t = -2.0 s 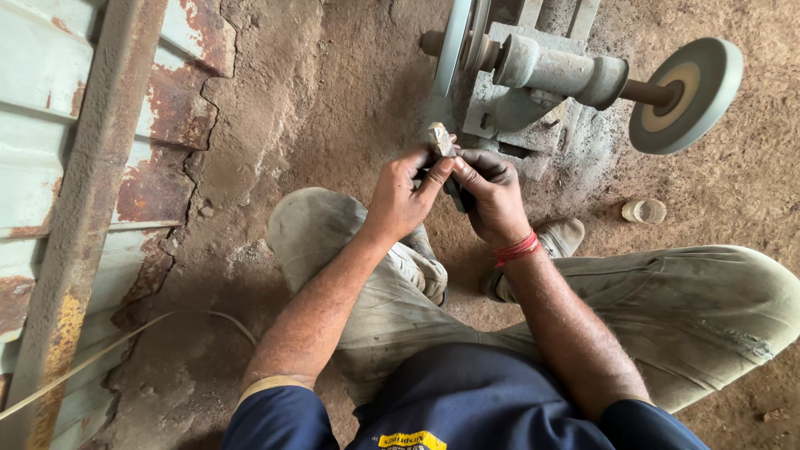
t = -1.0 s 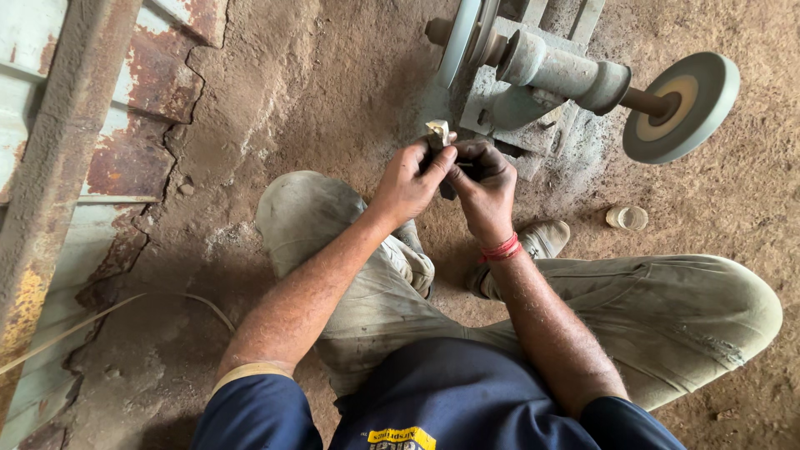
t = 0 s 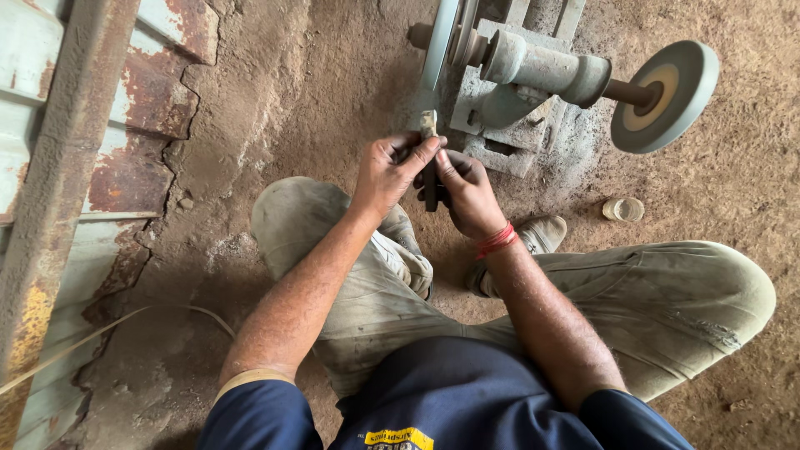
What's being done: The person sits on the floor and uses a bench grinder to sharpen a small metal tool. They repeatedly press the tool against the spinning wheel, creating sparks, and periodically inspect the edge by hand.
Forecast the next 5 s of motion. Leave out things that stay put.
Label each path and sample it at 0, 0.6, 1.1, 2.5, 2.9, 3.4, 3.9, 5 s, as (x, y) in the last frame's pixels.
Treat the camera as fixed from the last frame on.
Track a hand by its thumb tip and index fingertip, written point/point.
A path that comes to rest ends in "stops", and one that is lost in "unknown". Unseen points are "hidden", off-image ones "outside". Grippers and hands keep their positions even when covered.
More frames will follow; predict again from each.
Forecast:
small metal cutting tool bit: (430, 157) (446, 155) (773, 217) (737, 230) (773, 206) (511, 144) (448, 97) (432, 96)
left hand: (434, 143)/(439, 144) (449, 163)/(437, 165) (454, 222)/(446, 207) (466, 211)/(462, 196) (557, 198)/(565, 186) (502, 133)/(496, 104) (430, 100)/(440, 82) (420, 100)/(419, 86)
right hand: (443, 155)/(424, 167) (457, 147)/(443, 170) (756, 205)/(758, 230) (749, 223)/(742, 225) (752, 237)/(739, 205) (534, 153)/(514, 143) (451, 115)/(445, 108) (435, 110)/(429, 108)

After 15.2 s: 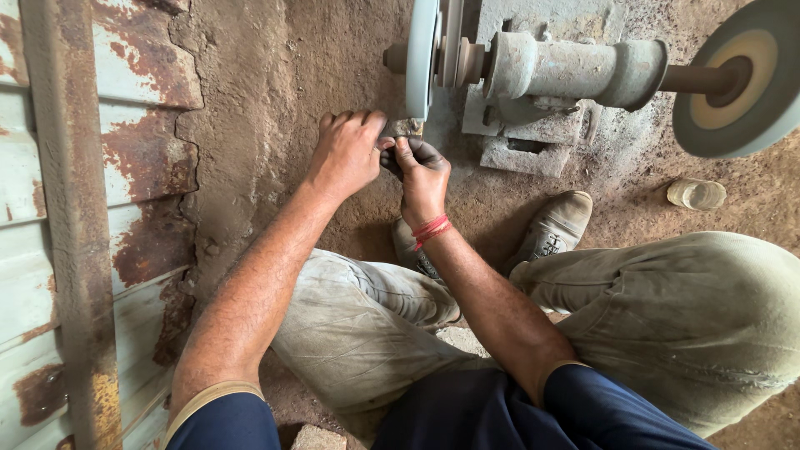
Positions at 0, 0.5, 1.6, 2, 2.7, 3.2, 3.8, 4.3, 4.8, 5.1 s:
small metal cutting tool bit: (396, 127) (398, 128) (397, 128) (397, 127) (396, 127) (395, 127) (396, 127) (398, 125) (385, 136) (369, 194)
left hand: (379, 139)/(378, 127) (383, 139)/(378, 129) (383, 138)/(377, 129) (383, 139)/(377, 128) (382, 139)/(376, 131) (380, 139)/(378, 127) (382, 138)/(376, 128) (385, 138)/(378, 129) (384, 152)/(373, 126) (375, 205)/(362, 177)
right hand: (401, 141)/(393, 140) (403, 140)/(394, 140) (402, 140)/(393, 141) (401, 139)/(392, 140) (401, 140)/(392, 141) (400, 140)/(392, 140) (401, 139)/(392, 140) (404, 139)/(395, 140) (400, 149)/(391, 142) (390, 179)/(364, 174)

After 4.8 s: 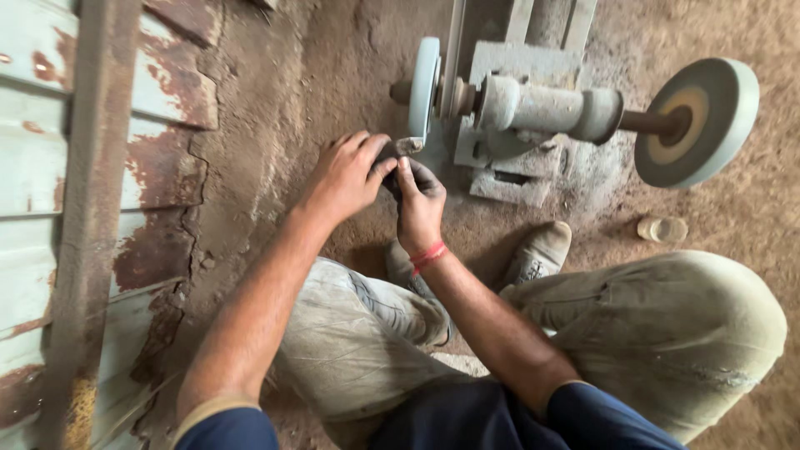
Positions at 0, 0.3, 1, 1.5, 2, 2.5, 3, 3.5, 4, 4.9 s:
small metal cutting tool bit: (394, 150) (379, 185) (378, 194) (378, 194) (378, 194) (373, 197) (373, 195) (378, 196) (385, 196) outside
left hand: (393, 160)/(385, 140) (384, 192)/(375, 170) (392, 205)/(376, 193) (392, 205)/(377, 195) (384, 208)/(381, 190) (382, 209)/(380, 195) (389, 207)/(376, 200) (391, 212)/(380, 199) (378, 214)/(386, 184) (445, 256)/(442, 231)
right hand: (405, 164)/(397, 158) (398, 173)/(376, 171) (409, 182)/(388, 201) (397, 184)/(382, 198) (383, 195)/(380, 180) (382, 194)/(380, 181) (387, 189)/(380, 191) (390, 199)/(383, 186) (381, 204)/(387, 183) outside

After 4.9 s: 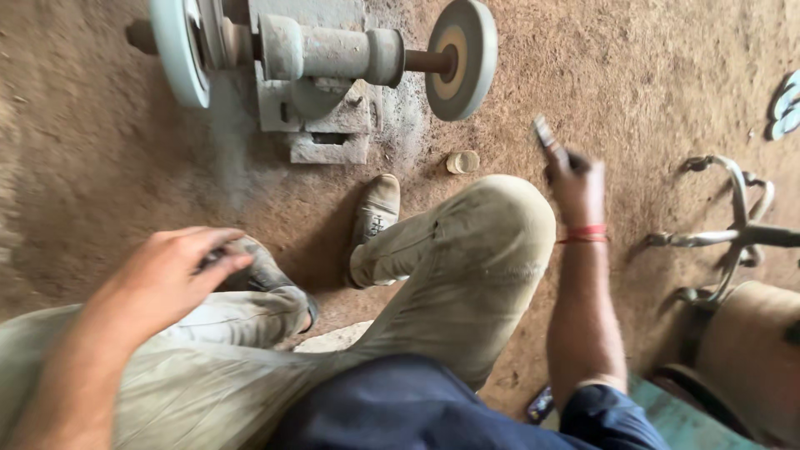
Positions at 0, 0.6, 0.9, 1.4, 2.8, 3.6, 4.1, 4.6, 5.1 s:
small metal cutting tool bit: (552, 146) (470, 161) (472, 155) (471, 146) (287, 142) (265, 147) (261, 157) (268, 148) (267, 141)
left hand: (251, 259)/(242, 233) (244, 235)/(230, 214) (246, 231)/(232, 211) (227, 264)/(213, 235) (283, 168)/(286, 115) (270, 168)/(240, 136) (277, 174)/(233, 163) (269, 167)/(251, 134) (274, 161)/(274, 152)
right hand: (549, 140)/(544, 170) (464, 162)/(469, 161) (462, 157)/(466, 153) (460, 148)/(463, 148) (291, 159)/(312, 142) (278, 179)/(262, 157) (278, 188)/(263, 180) (277, 178)/(265, 146) (282, 170)/(287, 149)

